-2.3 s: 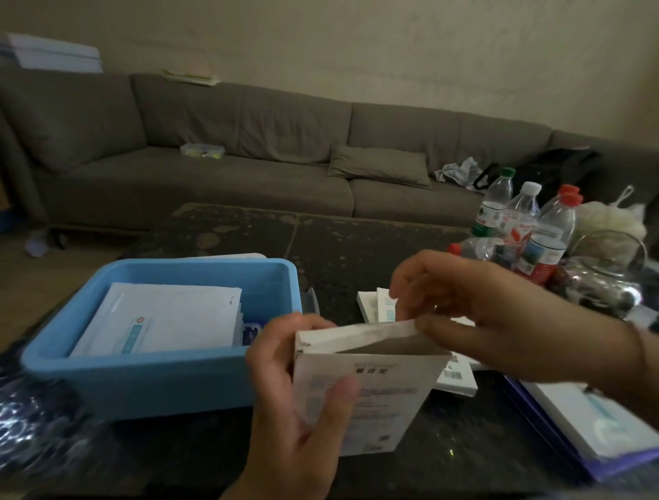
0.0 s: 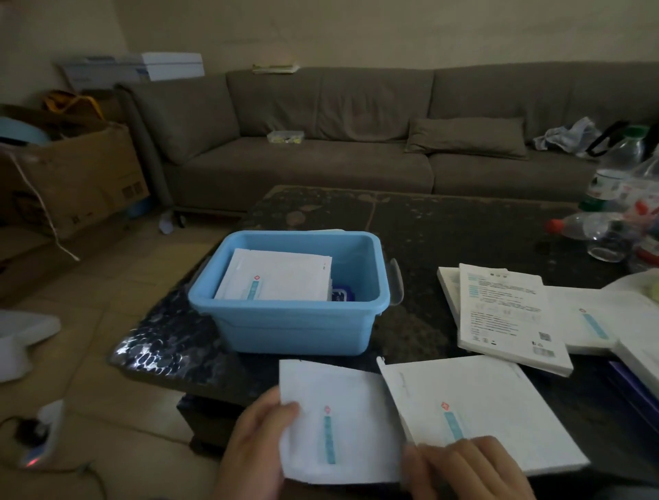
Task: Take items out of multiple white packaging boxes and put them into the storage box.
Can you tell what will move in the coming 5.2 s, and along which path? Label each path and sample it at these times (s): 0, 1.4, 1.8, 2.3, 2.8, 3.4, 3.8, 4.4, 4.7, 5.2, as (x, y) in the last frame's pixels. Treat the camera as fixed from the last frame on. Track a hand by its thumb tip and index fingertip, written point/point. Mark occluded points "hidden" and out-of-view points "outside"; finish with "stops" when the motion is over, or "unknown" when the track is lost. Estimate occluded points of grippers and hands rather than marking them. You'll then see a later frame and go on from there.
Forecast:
white cardboard packaging box: hidden (437, 410) (437, 410) (471, 414) (484, 405) (481, 401) (482, 404) (391, 367) stops
white sachet with teal label: hidden hidden hidden hidden hidden hidden (360, 397) (324, 306) (307, 244) (275, 276)

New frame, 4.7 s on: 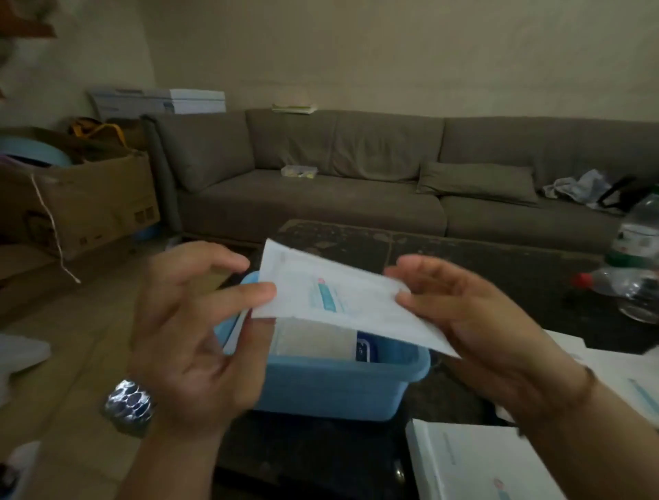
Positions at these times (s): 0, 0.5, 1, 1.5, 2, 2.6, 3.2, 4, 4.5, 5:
white cardboard packaging box: (489, 466) (489, 466) (489, 466) (489, 466) (489, 466) (489, 466) (536, 492) (553, 482) (554, 486) (486, 469)
white sachet with teal label: (348, 299) (298, 324) (306, 326) (304, 325) (303, 325) (295, 324) stops
white sachet with teal label: hidden hidden hidden hidden hidden hidden hidden hidden (413, 479) (417, 445)
left hand: (262, 287)/(271, 280) (237, 319)/(250, 312) (300, 327)/(287, 279) (297, 326)/(279, 282) (284, 310)/(275, 273) (267, 308)/(270, 306) outside outside (376, 435)/(385, 438) (370, 327)/(371, 334)
right hand: (394, 302)/(387, 265) (325, 311)/(323, 276) (323, 288)/(328, 306) (327, 316)/(319, 318) (322, 310)/(322, 313) (388, 305)/(385, 283) outside outside (455, 498)/outside outside/(450, 487)

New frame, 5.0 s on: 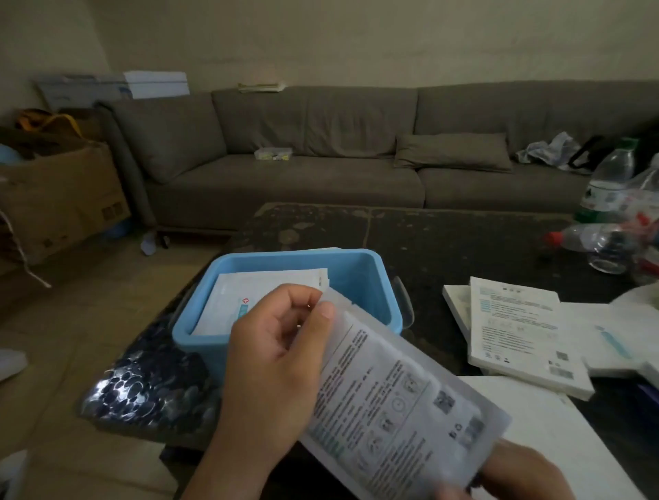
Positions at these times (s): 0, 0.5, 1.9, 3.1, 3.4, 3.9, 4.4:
white cardboard packaging box: (551, 433) (551, 433) (551, 433) (518, 409) (520, 406) (526, 414) (455, 390)
white sachet with teal label: (391, 407) (273, 260) (258, 309) (270, 304) stops
white sachet with teal label: hidden hidden hidden hidden hidden (421, 413) (259, 389)
left hand: (335, 295)/(340, 303) (188, 253)/(202, 242) (228, 300)/(226, 265) (422, 445)/(468, 427) (456, 462)/(480, 454) (364, 387)/(378, 381) (204, 320)/(260, 328)
right hand: (415, 473)/(422, 443) (363, 262)/(343, 252) (263, 325)/(248, 279) (450, 430)/(467, 469) (467, 428)/(485, 470) (474, 429)/(498, 484) (330, 472)/(302, 454)

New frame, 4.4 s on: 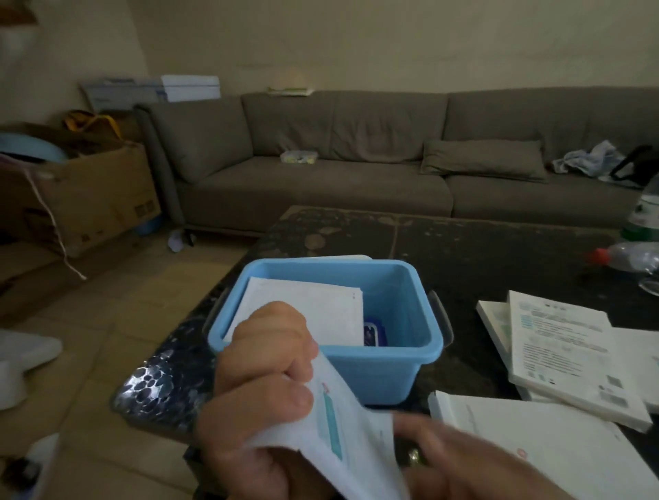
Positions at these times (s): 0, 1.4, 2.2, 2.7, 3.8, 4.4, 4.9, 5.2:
white cardboard packaging box: (546, 443) (546, 443) (594, 438) (584, 455) (531, 427) (515, 429) (493, 411) (512, 415)
white sachet with teal label: (340, 433) (296, 312) (288, 312) stops
left hand: (262, 340)/(316, 350) (258, 302)/(263, 269) (496, 396)/(481, 339) (493, 441)/(494, 412) (478, 366)/(504, 361) (483, 369)/(492, 363) (511, 381)/(498, 364) (541, 390)/(505, 368)
right hand: outside/(345, 482) (336, 300)/(329, 256) (633, 472)/(634, 415) outside/(656, 453) (644, 402)/(642, 406) (524, 360)/(511, 356) (514, 456)/(515, 452) (568, 467)/(571, 455)

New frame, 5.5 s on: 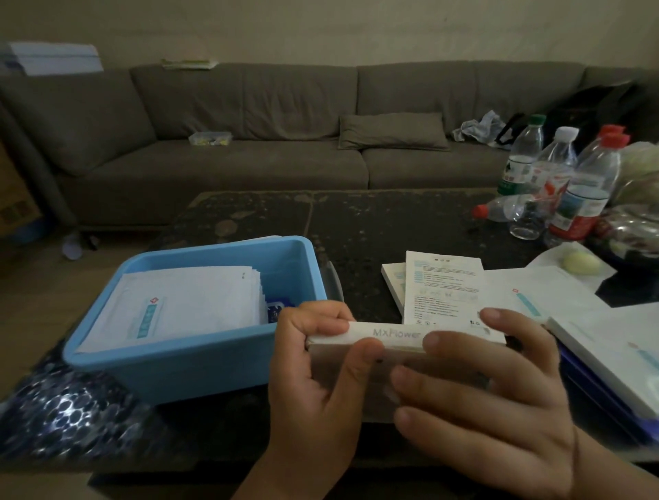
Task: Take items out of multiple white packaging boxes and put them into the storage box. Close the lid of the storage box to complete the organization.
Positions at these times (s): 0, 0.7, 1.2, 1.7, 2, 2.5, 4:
white cardboard packaging box: (396, 361) (367, 378) (472, 271) (461, 277) (481, 279) stops
white storage box lid with grey handle: (259, 237) (259, 237) (259, 237) (259, 237) (259, 237) (231, 255) (224, 305)
left hand: (376, 335)/(349, 319) (423, 395)/(385, 343) (511, 350)/(504, 310) (510, 330)/(502, 303) (187, 225)/(184, 227) (113, 243)/(152, 288) (97, 312)/(102, 312)
right hand: (404, 399)/(396, 398) (472, 418)/(494, 295) (565, 266)/(587, 261) (542, 269)/(544, 266) (376, 261)/(368, 255) (291, 223)/(283, 255) (299, 278)/(313, 275)

